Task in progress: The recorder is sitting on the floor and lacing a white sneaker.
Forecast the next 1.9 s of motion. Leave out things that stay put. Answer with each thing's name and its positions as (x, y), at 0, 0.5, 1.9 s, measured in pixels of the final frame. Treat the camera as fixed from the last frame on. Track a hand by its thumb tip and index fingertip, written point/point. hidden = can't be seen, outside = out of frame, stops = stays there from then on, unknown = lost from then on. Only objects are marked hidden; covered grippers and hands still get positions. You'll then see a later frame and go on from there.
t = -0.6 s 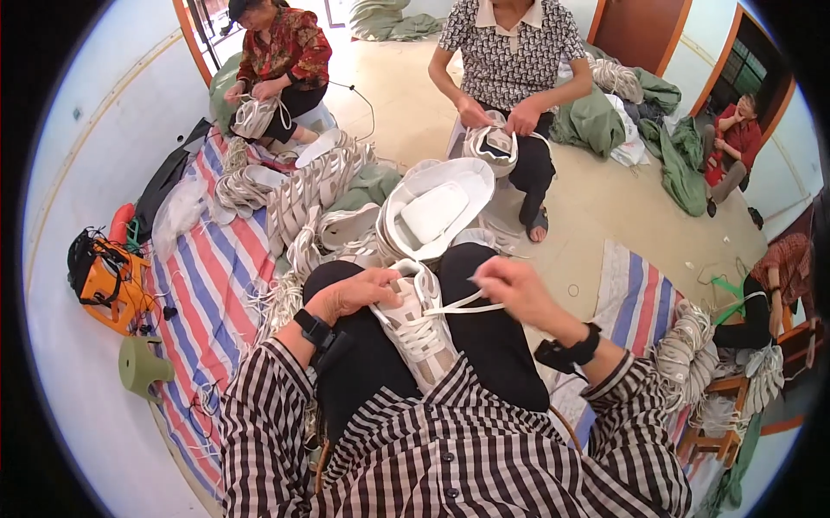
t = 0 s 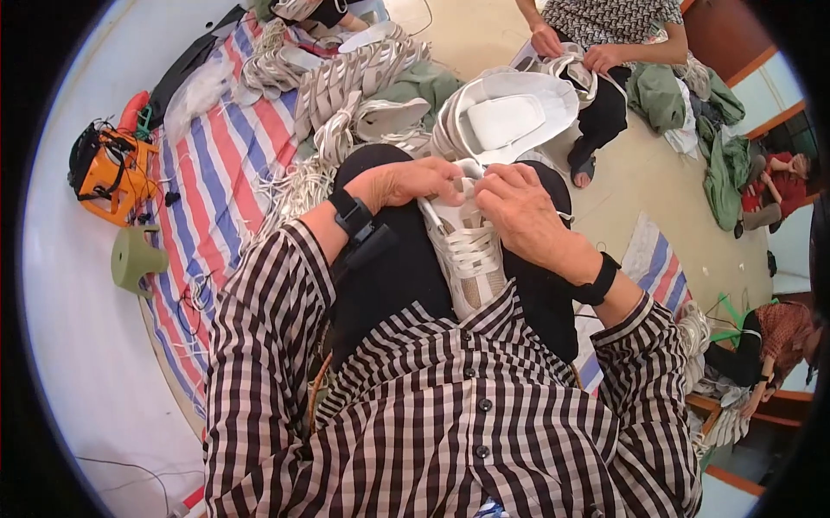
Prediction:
right hand: (494, 213)/(486, 203) (493, 223)/(488, 217) (494, 226)/(493, 219)

